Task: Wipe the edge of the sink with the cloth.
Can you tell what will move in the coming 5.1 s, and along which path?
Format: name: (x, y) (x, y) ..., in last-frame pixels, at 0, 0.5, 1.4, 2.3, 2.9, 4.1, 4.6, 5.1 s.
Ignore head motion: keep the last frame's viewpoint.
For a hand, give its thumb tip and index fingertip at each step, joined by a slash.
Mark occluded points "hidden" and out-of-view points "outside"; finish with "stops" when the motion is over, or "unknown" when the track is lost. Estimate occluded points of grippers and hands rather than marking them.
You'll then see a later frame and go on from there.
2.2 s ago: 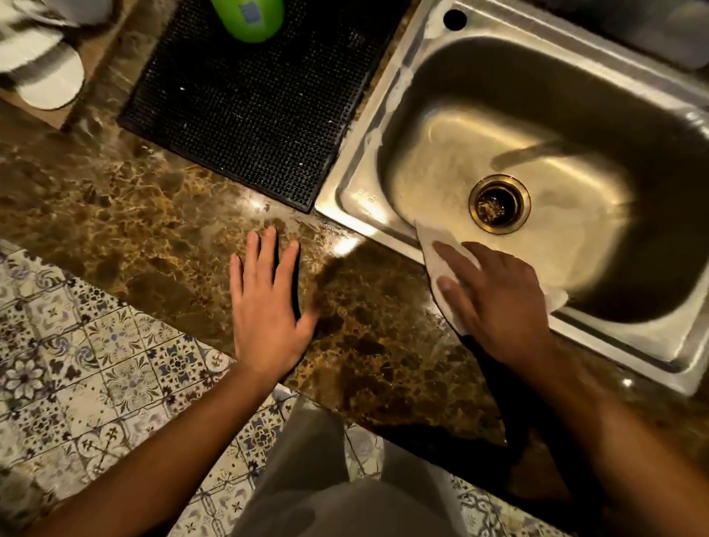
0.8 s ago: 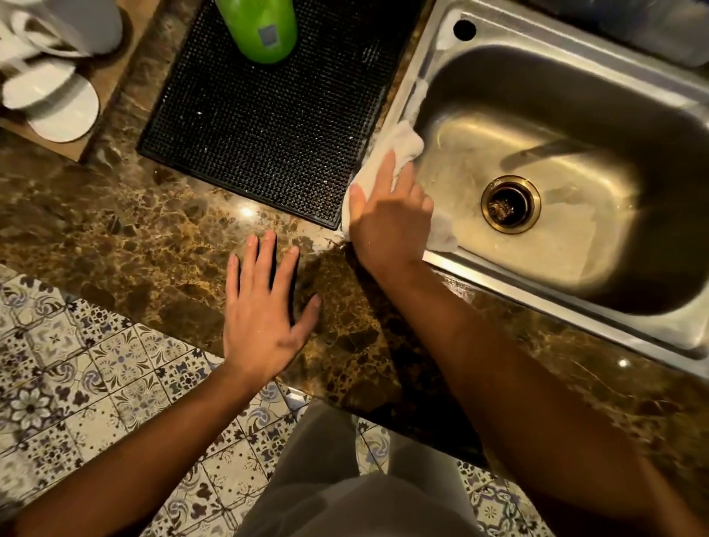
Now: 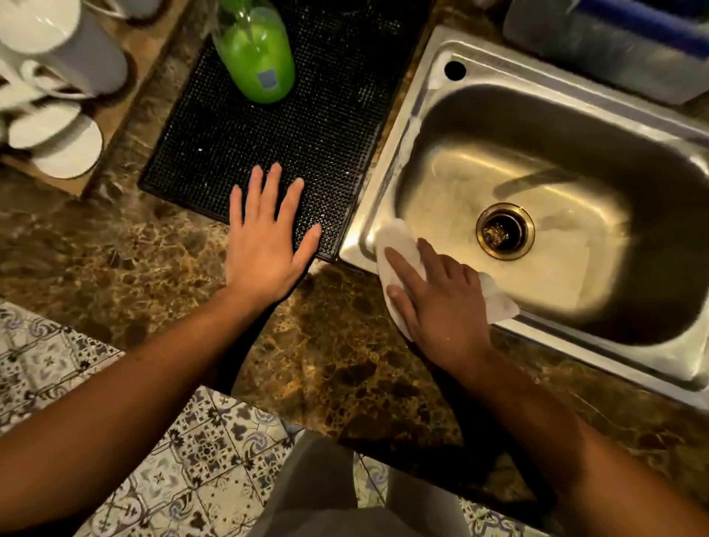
white cloth: (415, 266) (384, 178) (409, 270) (390, 168) (385, 221) (390, 211) (388, 200) (395, 146)
right hand: (395, 284)/(396, 246) (358, 196)/(386, 161) (391, 294)/(401, 257) (374, 167)/(411, 151) (372, 239)/(387, 202) (377, 201)/(399, 200) (385, 198)/(406, 189) (389, 141)/(427, 141)

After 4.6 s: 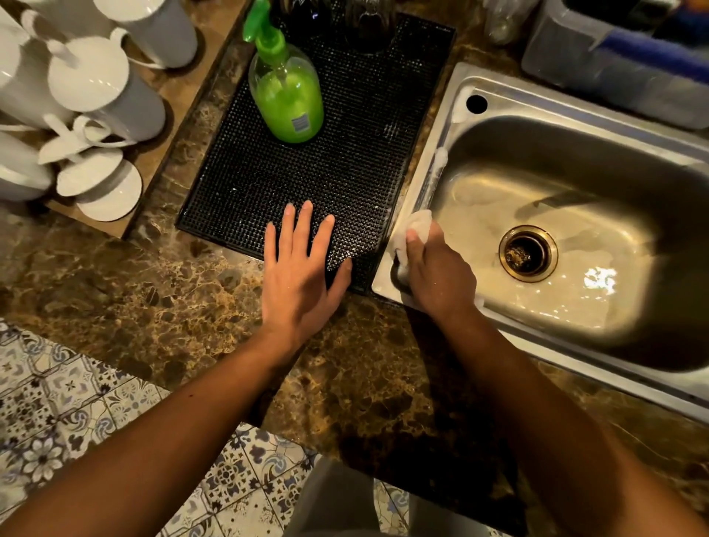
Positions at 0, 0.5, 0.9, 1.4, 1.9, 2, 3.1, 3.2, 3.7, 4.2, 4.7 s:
white cloth: (415, 233) (421, 180) (408, 214) (431, 153) (420, 172) (412, 194) (461, 88) (461, 87) (431, 162) (413, 208) (457, 105)
left hand: (343, 256)/(321, 214) (344, 256)/(323, 215) (344, 258)/(323, 215) (344, 259)/(326, 214) (345, 261)/(323, 220) (345, 258)/(324, 221) (375, 219)/(369, 176) stops
right hand: (414, 232)/(432, 220) (415, 176)/(451, 174) (396, 221)/(432, 191) (417, 160)/(452, 144) (413, 174)/(445, 152) (405, 201)/(436, 174) (436, 109)/(450, 90) (433, 118)/(447, 96) (414, 195)/(428, 165) (402, 240)/(418, 204) (429, 127)/(451, 101)

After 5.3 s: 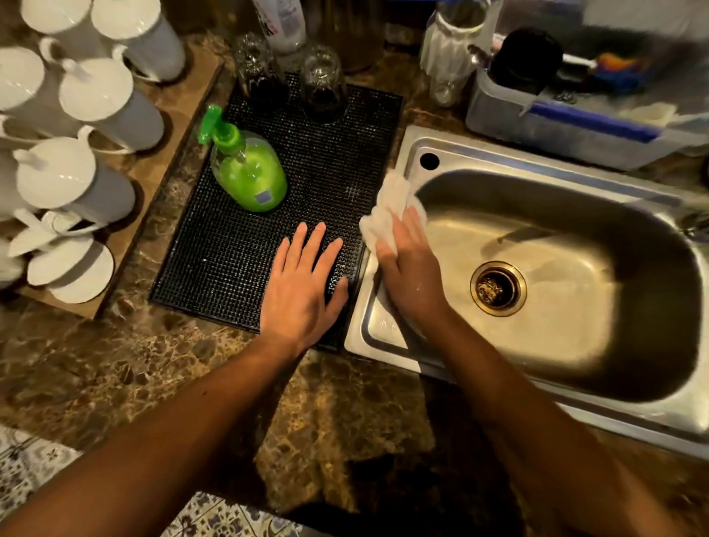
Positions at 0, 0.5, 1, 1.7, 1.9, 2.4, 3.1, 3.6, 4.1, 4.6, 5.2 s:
white cloth: (391, 210) (381, 313) (436, 145) (384, 242) (379, 282) (411, 323) (408, 155) (384, 273) (401, 334) (428, 175) (387, 232)
right hand: (382, 238)/(385, 207) (393, 342)/(378, 315) (434, 142)/(434, 140) (383, 276)/(385, 243) (387, 317)/(380, 282) (419, 324)/(405, 316) (408, 162)/(413, 148) (382, 286)/(383, 268) (401, 354)/(395, 328) (423, 147)/(432, 135) (381, 251)/(382, 231)

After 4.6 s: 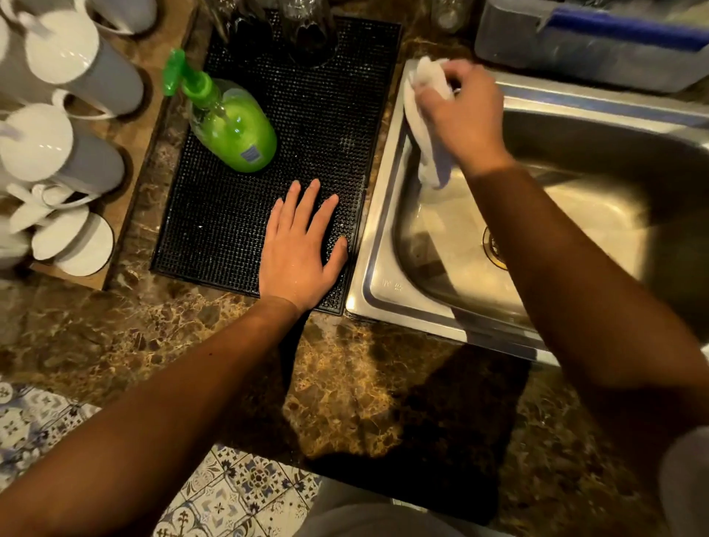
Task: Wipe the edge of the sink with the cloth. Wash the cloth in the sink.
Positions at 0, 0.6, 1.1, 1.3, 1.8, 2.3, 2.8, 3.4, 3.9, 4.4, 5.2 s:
white cloth: (430, 116) (386, 186) (389, 278) (404, 290) (539, 301) outside hidden outside outside outside (691, 236)
left hand: (340, 233)/(328, 191) (342, 232)/(330, 190) (339, 235)/(329, 193) (340, 236)/(330, 194) (376, 234)/(363, 201) unknown
right hand: (422, 83)/(433, 68) (380, 207)/(381, 185) (390, 299)/(379, 276) (402, 312)/(396, 287) (518, 284)/(525, 254) outside unknown

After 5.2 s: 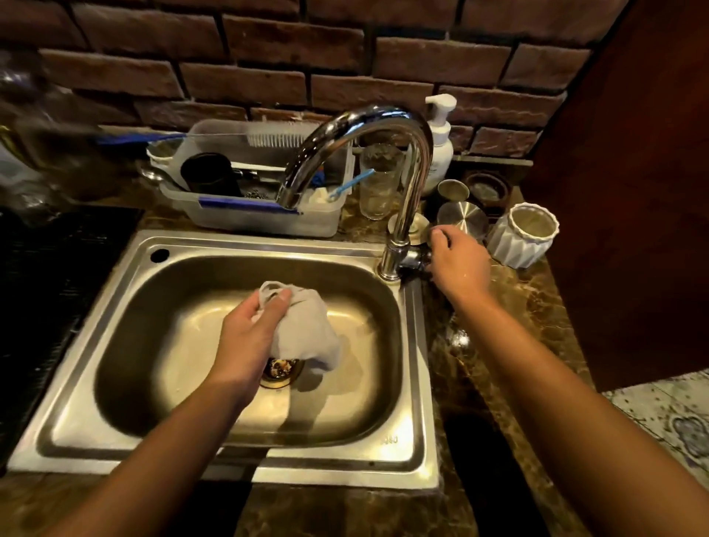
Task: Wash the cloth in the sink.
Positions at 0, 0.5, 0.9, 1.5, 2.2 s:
white cloth: (299, 327) (295, 335) (292, 336) (259, 346) (255, 360)
left hand: (285, 290)/(293, 290) (274, 304)/(276, 306) (288, 305)/(290, 307) (254, 330)/(268, 336) (255, 332)/(256, 330)
right hand: (436, 225)/(425, 230) (437, 244)/(443, 237) (311, 315)/(317, 300) (237, 339)/(251, 325) (248, 332)/(268, 342)

